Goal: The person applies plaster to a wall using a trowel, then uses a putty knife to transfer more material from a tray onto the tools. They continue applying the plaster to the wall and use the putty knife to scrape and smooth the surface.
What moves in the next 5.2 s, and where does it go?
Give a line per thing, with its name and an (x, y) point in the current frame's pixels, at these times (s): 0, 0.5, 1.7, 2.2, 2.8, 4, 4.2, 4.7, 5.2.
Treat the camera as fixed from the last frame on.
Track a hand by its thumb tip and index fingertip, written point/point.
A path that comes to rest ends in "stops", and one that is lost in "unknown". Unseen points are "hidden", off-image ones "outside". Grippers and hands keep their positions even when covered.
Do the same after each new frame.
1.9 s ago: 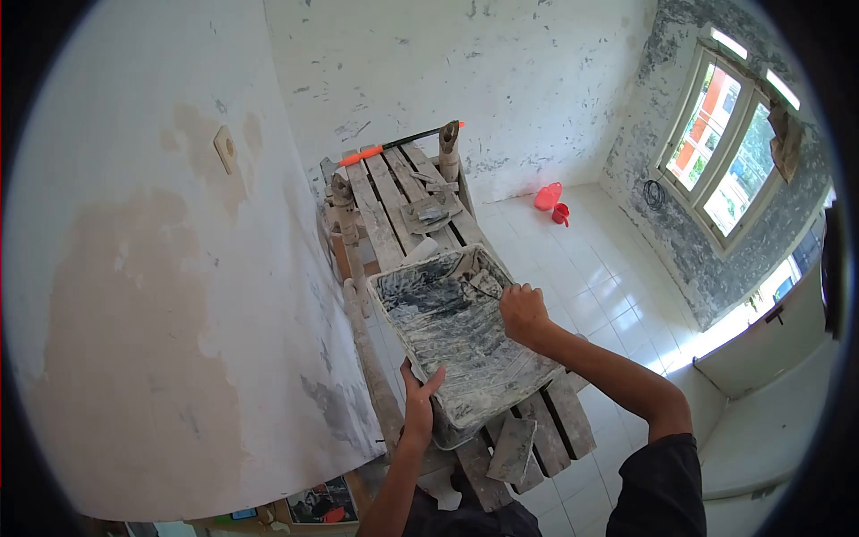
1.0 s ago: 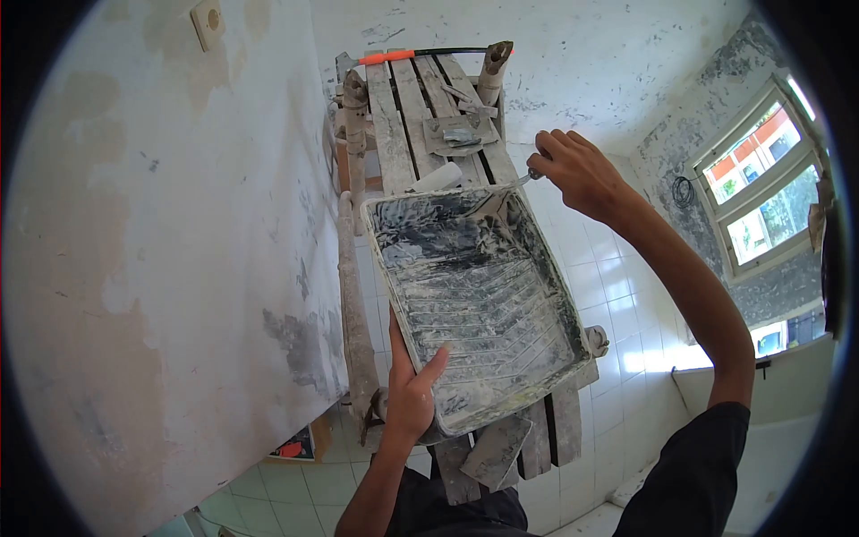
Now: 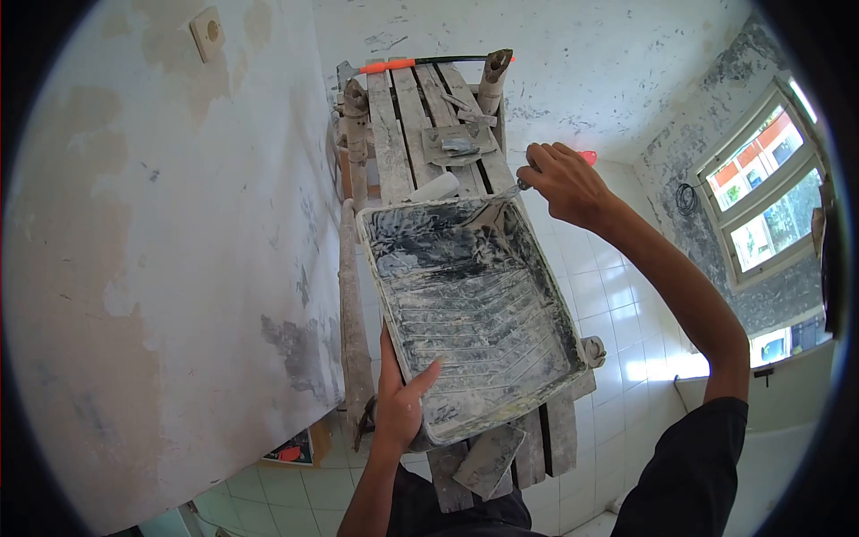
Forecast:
putty knife: (499, 203) (487, 214) (505, 191) (501, 208) (500, 203) (507, 209) (504, 219) (498, 259) (495, 235)
right hand: (546, 182)/(533, 180) (525, 196)/(513, 194) (553, 179)/(539, 171) (527, 194)/(510, 188) (532, 183)/(520, 180) (524, 183)/(519, 180) (527, 185)/(521, 180) (549, 272)/(552, 262) (521, 269)/(515, 237)

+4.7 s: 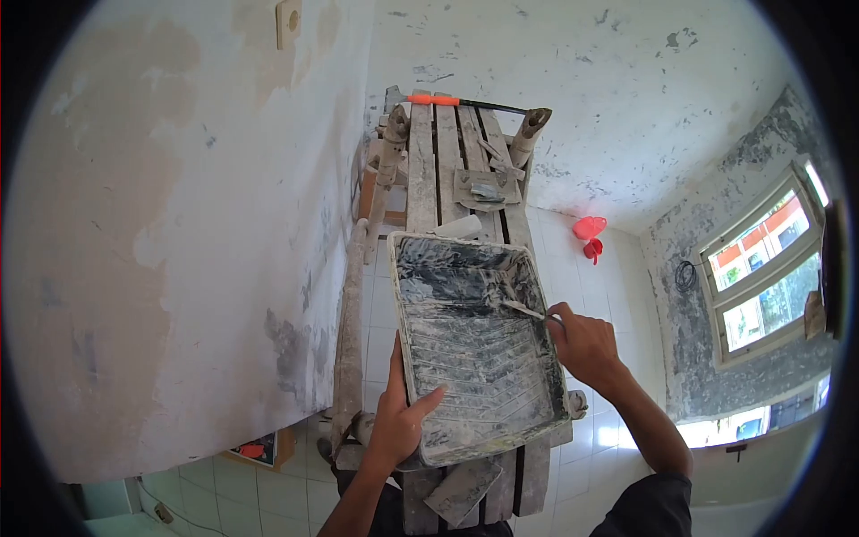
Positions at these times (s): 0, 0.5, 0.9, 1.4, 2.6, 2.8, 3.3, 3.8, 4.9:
putty knife: (510, 303) (509, 282) (524, 271) (523, 291) (551, 253) (527, 288) (566, 357) (531, 470) (496, 535)
rectangular plastering trowel: (463, 491) (463, 491) (463, 491) (463, 491) (463, 491) (463, 491) (463, 491) (463, 491) (418, 495)
left hand: (441, 390)/(406, 336) (442, 398)/(414, 340) (440, 401)/(413, 344) (439, 396)/(412, 343) (436, 396)/(413, 343) (438, 392)/(410, 342) (415, 448)/(369, 398) outside/(425, 493) (409, 510)/(408, 476)
right hand: (554, 323)/(557, 315) (526, 317)/(526, 287) (545, 307)/(547, 288) (539, 321)/(549, 306) (571, 287)/(577, 272) (545, 320)/(552, 300) (583, 414)/(581, 387) (539, 506)/(536, 488) outside

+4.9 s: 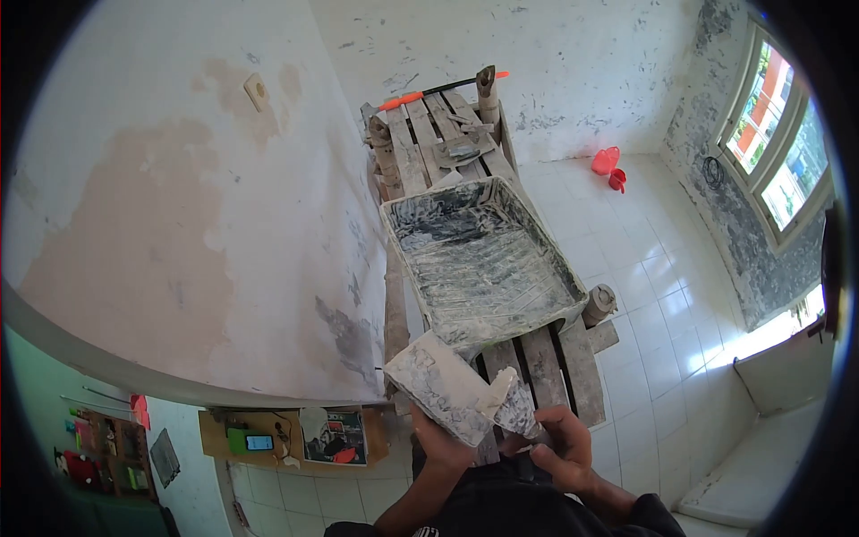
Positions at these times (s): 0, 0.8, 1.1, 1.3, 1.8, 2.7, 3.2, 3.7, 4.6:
putty knife: (515, 411) (523, 385) (519, 419) (505, 420) (496, 413) (463, 388) (476, 379) (515, 365) (521, 422)
rectangular plastering trowel: (442, 388) (430, 398) (411, 376) (409, 375) (415, 379) (432, 389) (446, 405) (433, 381) (431, 367)
left hand: (433, 401)/(432, 374) (394, 392)/(427, 368) (384, 389)/(407, 353) (398, 393)/(401, 354) (386, 411)/(394, 363) (435, 402)/(393, 370) (414, 404)/(422, 369) (412, 382)/(424, 355) (405, 378)/(419, 348)
right hand: (539, 445)/(535, 417) (558, 390)/(552, 385) (576, 433)/(563, 415) (562, 449)/(548, 429) (546, 445)/(533, 425) (511, 417)/(498, 397) (528, 404)/(509, 391) (549, 393)/(546, 367) (574, 439)/(557, 419)

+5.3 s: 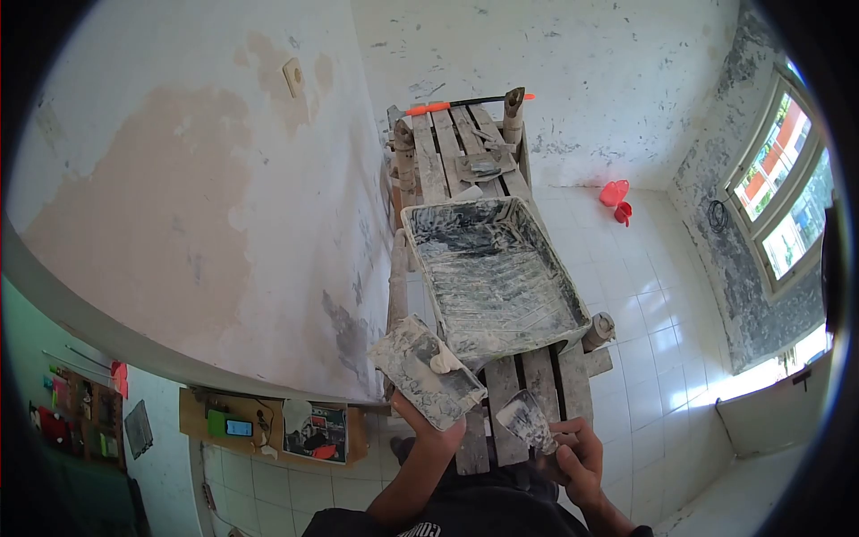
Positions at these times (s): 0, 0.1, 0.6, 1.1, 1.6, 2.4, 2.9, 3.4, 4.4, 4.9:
putty knife: (528, 422) (538, 414) (519, 404) (503, 409) (501, 412) (545, 397) (520, 409) (502, 415) (501, 360) (496, 365)
rectangular plastering trowel: (428, 373) (430, 373) (429, 369) (423, 371) (420, 380) (448, 375) (450, 377) (435, 380) (466, 389) (454, 400)
left hand: (398, 384)/(417, 352) (396, 380)/(419, 350) (451, 378)/(421, 354) (441, 386)/(415, 360) (465, 389)/(406, 397) (410, 369)/(438, 347) (424, 391)/(438, 357) (468, 389)/(404, 370) (419, 391)/(446, 359) (416, 402)/(424, 366)
right hand: (557, 450)/(545, 433) (563, 447)/(554, 429) (523, 441)/(534, 423) (519, 437)/(528, 425) (516, 448)/(525, 433) (593, 399)/(585, 394) (585, 402)/(563, 405) (558, 444)/(534, 428) (544, 393)/(537, 376) (551, 387)/(533, 374)

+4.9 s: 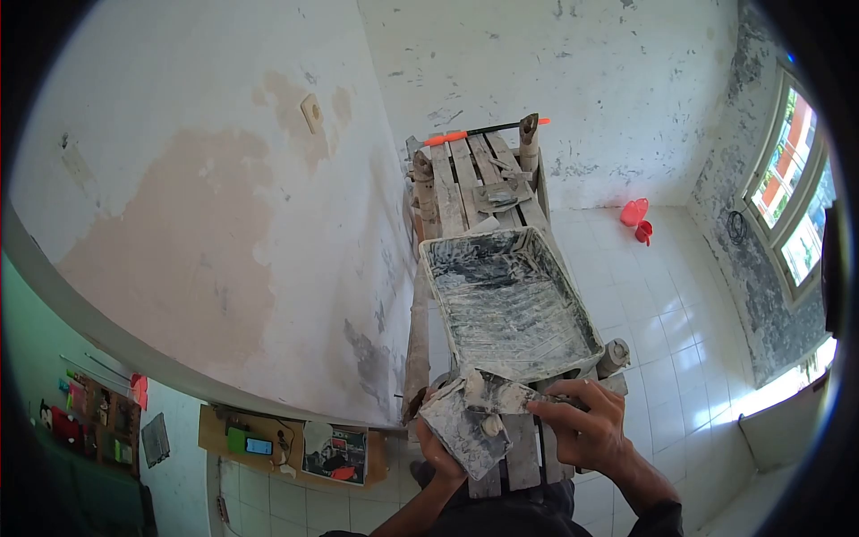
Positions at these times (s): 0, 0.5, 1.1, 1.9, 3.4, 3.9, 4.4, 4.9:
putty knife: (502, 395) (534, 409) (519, 429) (498, 445) (525, 240) (530, 234) (519, 223) (522, 240)
rectangular plastering trowel: (464, 427) (449, 455) (447, 460) (450, 436) (455, 307) (457, 315) (452, 304) (449, 308)
left hand: (427, 428)/(437, 394) (403, 443)/(462, 426) (425, 426)/(472, 430) (412, 417)/(448, 398) (438, 301)/(456, 292) (421, 317)/(448, 301) (411, 305)/(448, 285) (414, 311)/(438, 293)
right hand: (556, 416)/(536, 404) (583, 409)/(570, 399) (561, 416)/(550, 413) (530, 440)/(513, 442) (534, 229)/(531, 230) (552, 222)/(540, 225) (540, 219)/(541, 221) (535, 238)/(538, 237)

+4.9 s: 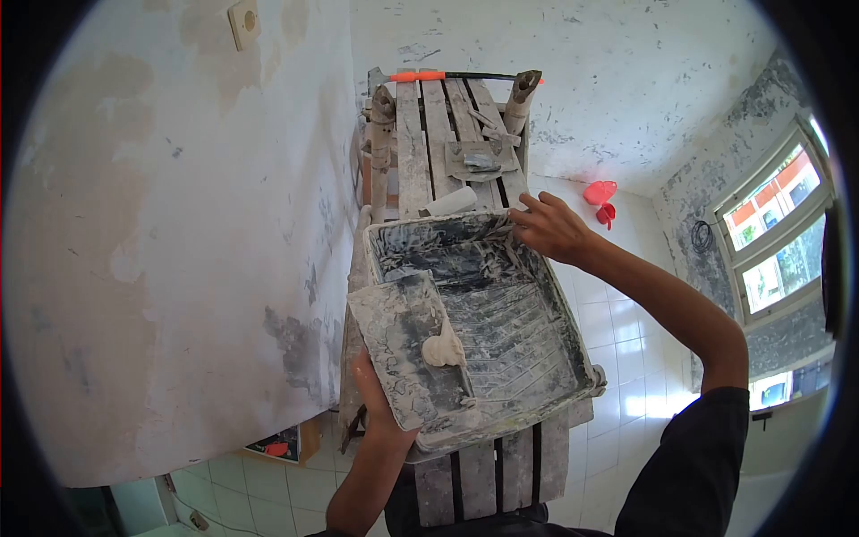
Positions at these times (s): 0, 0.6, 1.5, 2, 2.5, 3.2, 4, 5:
putty knife: (510, 234) (517, 209) (500, 497) (483, 536) (535, 500) (570, 509) outside outside
rectangular plastering trowel: (411, 350) (420, 351) (428, 491) outside outside (448, 535) (314, 505) (277, 530)
left hand: (358, 357)/(394, 319) (369, 341)/(407, 314) (374, 478)/(430, 465) outside outside/(373, 526) (385, 520)/(454, 510) outside/(293, 472) outside/(249, 492)
right hand: (529, 235)/(532, 235) (565, 218)/(548, 206) (516, 514)/(522, 509) outside (528, 516)/(532, 516) (575, 533)/(535, 535) outside outside

